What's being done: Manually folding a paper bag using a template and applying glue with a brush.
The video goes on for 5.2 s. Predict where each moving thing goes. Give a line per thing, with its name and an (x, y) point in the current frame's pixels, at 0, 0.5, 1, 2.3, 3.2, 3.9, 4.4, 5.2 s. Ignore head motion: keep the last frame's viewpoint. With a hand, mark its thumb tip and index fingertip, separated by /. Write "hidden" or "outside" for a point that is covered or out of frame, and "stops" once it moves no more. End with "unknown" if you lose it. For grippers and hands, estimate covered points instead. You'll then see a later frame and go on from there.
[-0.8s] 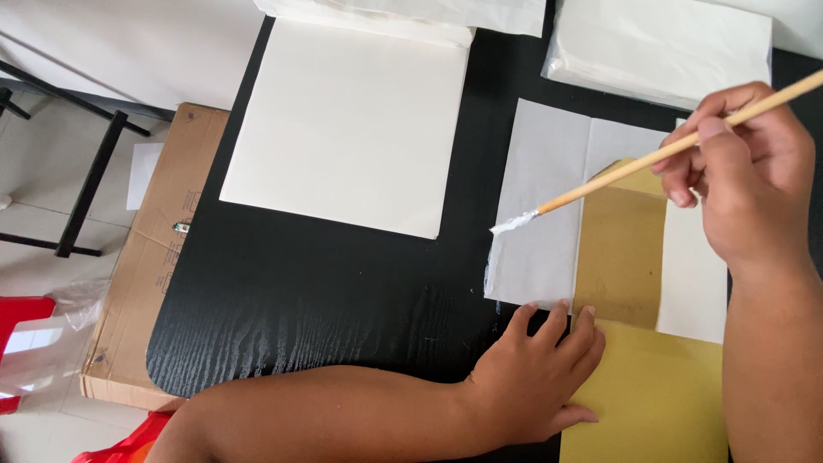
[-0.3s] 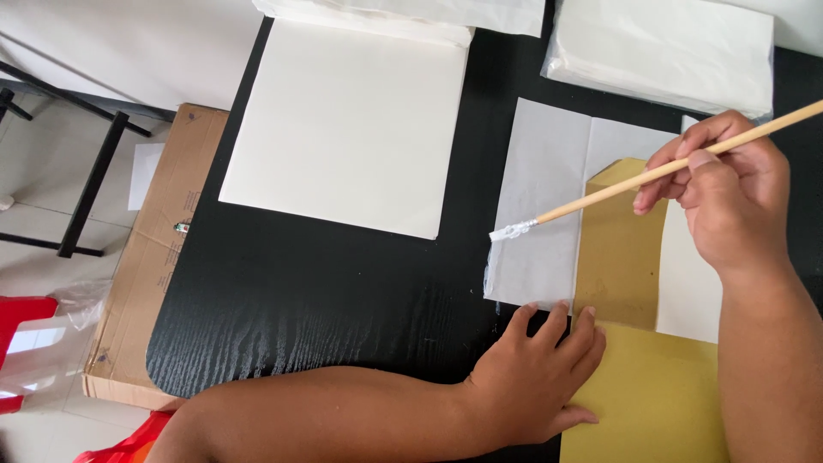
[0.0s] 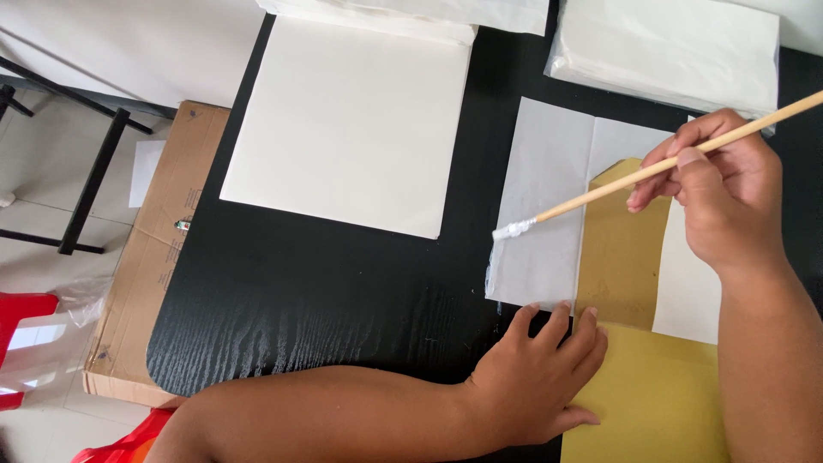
long wooden glue brush: (661, 166) (664, 162) (655, 134) (665, 123) (677, 142) (663, 130) (668, 121) outside
right hand: (679, 154)/(674, 157) (698, 142)/(694, 144) (665, 111)/(663, 126) (677, 99)/(675, 113) (691, 129)/(703, 123) (676, 107)/(687, 112) (689, 98)/(696, 104) outside

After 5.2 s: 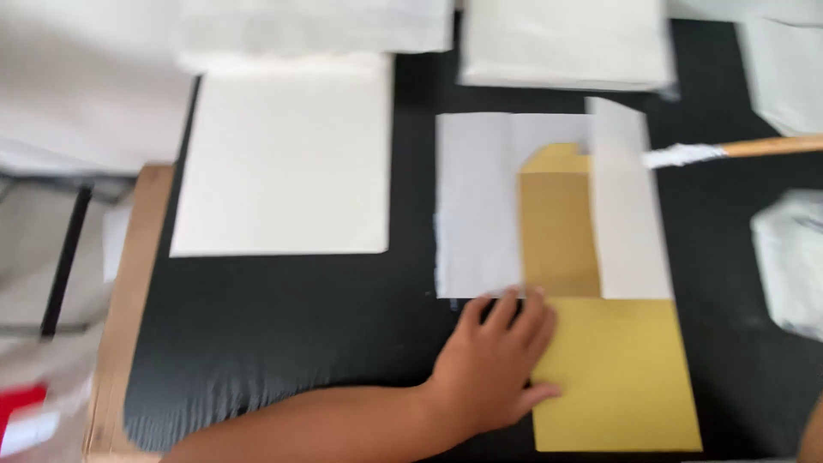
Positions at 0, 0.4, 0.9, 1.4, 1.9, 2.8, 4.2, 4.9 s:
long wooden glue brush: (759, 147) outside outside outside outside (563, 69) (528, 71) (523, 59)
left hand: (558, 393)/(549, 306) (541, 396)/(525, 315) (543, 394)/(532, 315) (550, 391)/(548, 312) (556, 394)/(554, 313) (557, 387)/(549, 300) (566, 405)/(551, 312) (565, 403)/(551, 313)
right hand: (820, 114)/(778, 128) outside outside outside outside (583, 29)/(594, 35) (533, 41)/(542, 42) (541, 4)/(556, 14)

